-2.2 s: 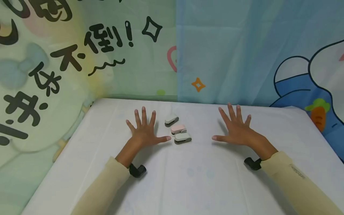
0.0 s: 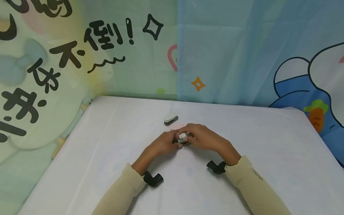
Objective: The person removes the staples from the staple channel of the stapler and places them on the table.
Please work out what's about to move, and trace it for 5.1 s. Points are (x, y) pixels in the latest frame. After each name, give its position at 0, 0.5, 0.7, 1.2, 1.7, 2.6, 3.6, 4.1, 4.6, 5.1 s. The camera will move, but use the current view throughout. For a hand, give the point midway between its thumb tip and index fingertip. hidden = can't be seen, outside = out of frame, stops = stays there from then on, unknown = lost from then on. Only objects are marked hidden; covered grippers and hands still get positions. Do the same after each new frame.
white and gray mini stapler: (183, 139) (188, 140) (189, 140) (184, 141) (179, 143) (179, 143) (190, 143) stops
right hand: (188, 136) (203, 135) (205, 137) (191, 135) (188, 142) (190, 142) (205, 113) (205, 116) (209, 116) (200, 128)

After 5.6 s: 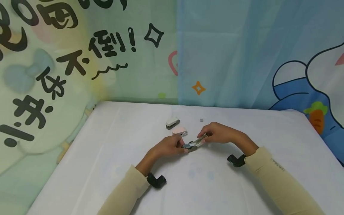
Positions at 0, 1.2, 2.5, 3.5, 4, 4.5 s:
white and gray mini stapler: (195, 144) (223, 127) stops
pink mini stapler: (180, 132) (180, 132) (180, 132) (175, 136) (185, 136) (185, 140)
left hand: (192, 147) (219, 130) (214, 129) (185, 139) (191, 138) (188, 143)
right hand: (206, 139) (233, 123) (222, 116) (183, 134) (189, 134) (190, 135)

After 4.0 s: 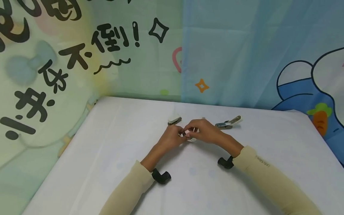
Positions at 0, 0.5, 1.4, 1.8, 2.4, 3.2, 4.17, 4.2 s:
pink mini stapler: (188, 134) (188, 138) (192, 140) (186, 142) (184, 142) stops
left hand: (193, 136) (190, 141) stops
right hand: (191, 132) (193, 134) (202, 132) (192, 137) (192, 141) stops

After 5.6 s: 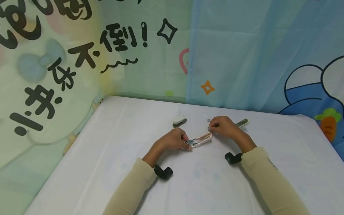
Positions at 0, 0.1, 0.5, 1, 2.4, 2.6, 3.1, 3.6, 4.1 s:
pink mini stapler: (199, 141) (199, 141) (199, 141) (200, 141) (203, 142) (208, 142) (224, 142) (239, 142) (237, 142)
left hand: (195, 145) (195, 145) (195, 144) (195, 144) (198, 145) (203, 146) (219, 144) (233, 144) (232, 144)
right hand: (215, 129) (216, 129) (216, 129) (218, 129) (214, 138) (219, 138) (235, 137) (251, 136) (246, 132)

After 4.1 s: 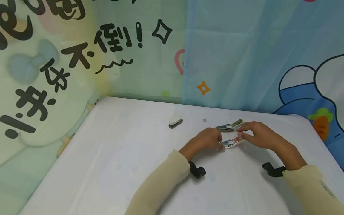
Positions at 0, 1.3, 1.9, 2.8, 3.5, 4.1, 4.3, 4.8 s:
white and gray mini stapler: (175, 122) (174, 121) (178, 122) (183, 136) (189, 139) (189, 140) (187, 141) (181, 141)
left hand: (228, 144) (179, 123) (182, 125) (188, 140) (190, 140) stops
right hand: (241, 132) (177, 119) (181, 122) (189, 136) (200, 135) (201, 134) (195, 132) (191, 141)

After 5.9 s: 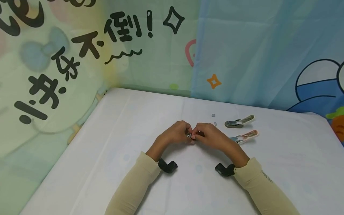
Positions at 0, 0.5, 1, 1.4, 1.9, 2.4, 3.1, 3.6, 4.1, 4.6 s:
white and gray mini stapler: (190, 136) (190, 137) (191, 137) (190, 137) (191, 137) (190, 137) (191, 134) (192, 134) (194, 133) (196, 131)
left hand: (199, 139) (199, 139) (200, 139) (199, 139) (201, 140) (199, 140) (199, 136) (201, 136) (202, 134) (201, 131)
right hand: (198, 136) (198, 138) (200, 135) (198, 139) (200, 137) (198, 139) (202, 137) (201, 137) (203, 136) (206, 132)

